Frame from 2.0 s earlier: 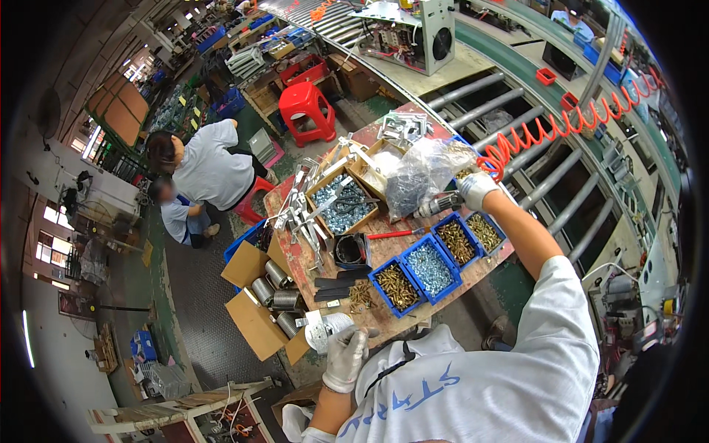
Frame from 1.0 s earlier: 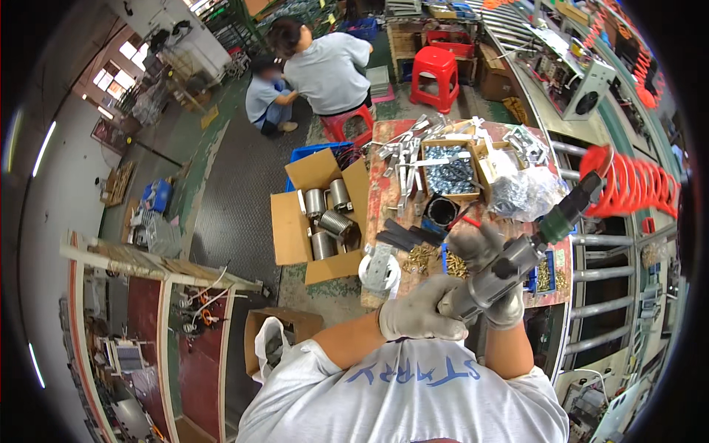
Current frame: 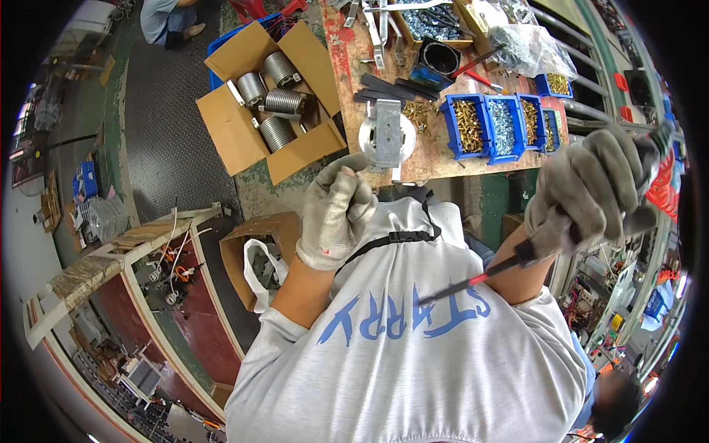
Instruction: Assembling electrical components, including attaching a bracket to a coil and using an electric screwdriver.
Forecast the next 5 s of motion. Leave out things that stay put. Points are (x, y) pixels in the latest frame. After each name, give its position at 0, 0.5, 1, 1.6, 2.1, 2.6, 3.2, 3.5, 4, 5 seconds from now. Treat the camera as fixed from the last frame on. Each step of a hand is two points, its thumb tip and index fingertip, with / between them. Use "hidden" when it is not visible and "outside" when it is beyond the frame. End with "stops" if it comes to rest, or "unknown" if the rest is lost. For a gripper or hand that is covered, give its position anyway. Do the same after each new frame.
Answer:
pneumatic screwdriver with red-banded bit: (587, 210) (613, 229) (584, 215) (564, 218) (545, 203) (529, 180) (505, 137) (500, 136) (501, 132) (455, 98)
brass screw: hidden (344, 191) (377, 209) hidden hidden hidden (408, 138) (406, 144) (412, 137) (396, 118)
left hand: (345, 172)/(365, 162) (320, 201)/(332, 175) (355, 225)/(367, 191) (376, 208)/(388, 198) (386, 197)/(403, 204) (394, 179)/(407, 188) (387, 162)/(379, 163) (387, 162)/(382, 176) (391, 163)/(386, 175) (380, 164)/(380, 168)
right hand: (656, 223)/(641, 186) (672, 191)/(670, 164) (668, 253)/(673, 218) (637, 279)/(659, 194) (612, 316)/(634, 183) (575, 259)/(586, 152) (558, 177)/(563, 111) (556, 159)/(557, 102) (557, 155)/(552, 96) (498, 114)/(469, 40)

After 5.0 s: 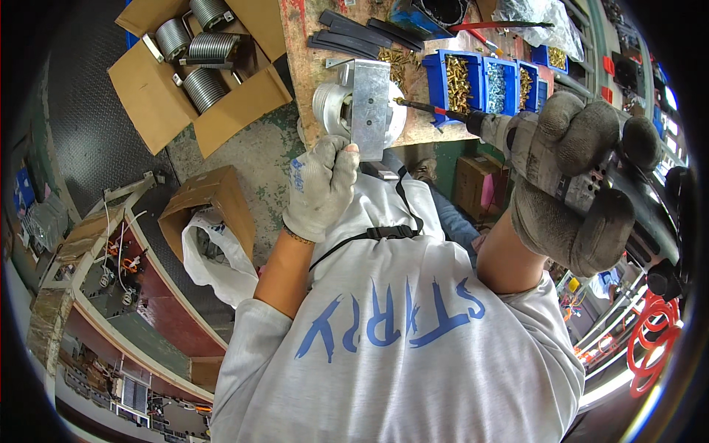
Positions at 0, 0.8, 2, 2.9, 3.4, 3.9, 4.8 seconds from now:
pneumatic screwdriver with red-banded bit: (565, 161) (539, 163) (509, 162) (616, 249) (602, 295) (580, 309) (543, 186)
brass screw: (399, 101) (376, 106) (365, 109) (374, 110) (374, 110) (374, 110) (377, 102)
brass screw: hidden hidden hidden (274, 190) (354, 262) (361, 242) (358, 150)
left hand: (352, 147)/(350, 151) (354, 152)/(352, 157) (356, 147)/(351, 152) (282, 187)/(279, 158) (364, 285)/(354, 248) (381, 254)/(368, 210) (364, 143)/(351, 151)
right hand: (618, 243)/(639, 102) (593, 237)/(597, 91) (523, 199)/(545, 40) unknown

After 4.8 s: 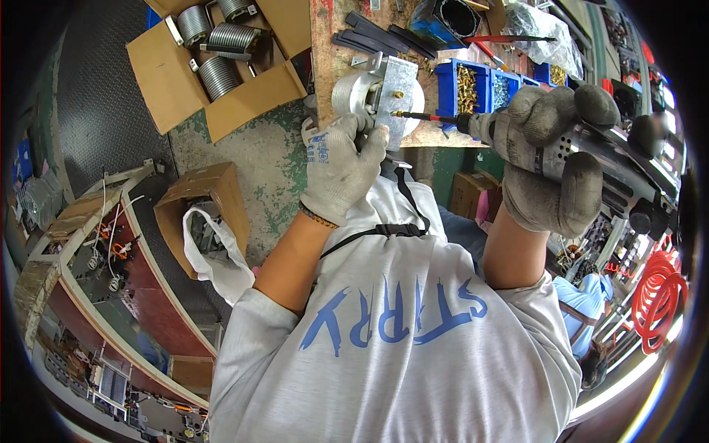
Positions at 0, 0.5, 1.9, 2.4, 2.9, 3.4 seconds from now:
pneumatic screwdriver with red-banded bit: (554, 150) (530, 149) (609, 174) (547, 146) (510, 63) (506, 57)
brass screw: (398, 95) (400, 93) (391, 92) (385, 93) (379, 95) (376, 96)
brass screw: (398, 114) (379, 118) (390, 112) (381, 113) (371, 114) (369, 116)
left hand: (383, 131)/(369, 139) (382, 132)/(372, 136) (378, 129)/(364, 122) (380, 123)/(379, 106) (379, 129)/(330, 90) (393, 131)/(343, 105)
right hand: (601, 181)/(593, 85) (561, 182)/(595, 83) (645, 186)/(628, 94) (565, 137)/(557, 136) (517, 46)/(513, 47) (499, 63)/(504, 57)

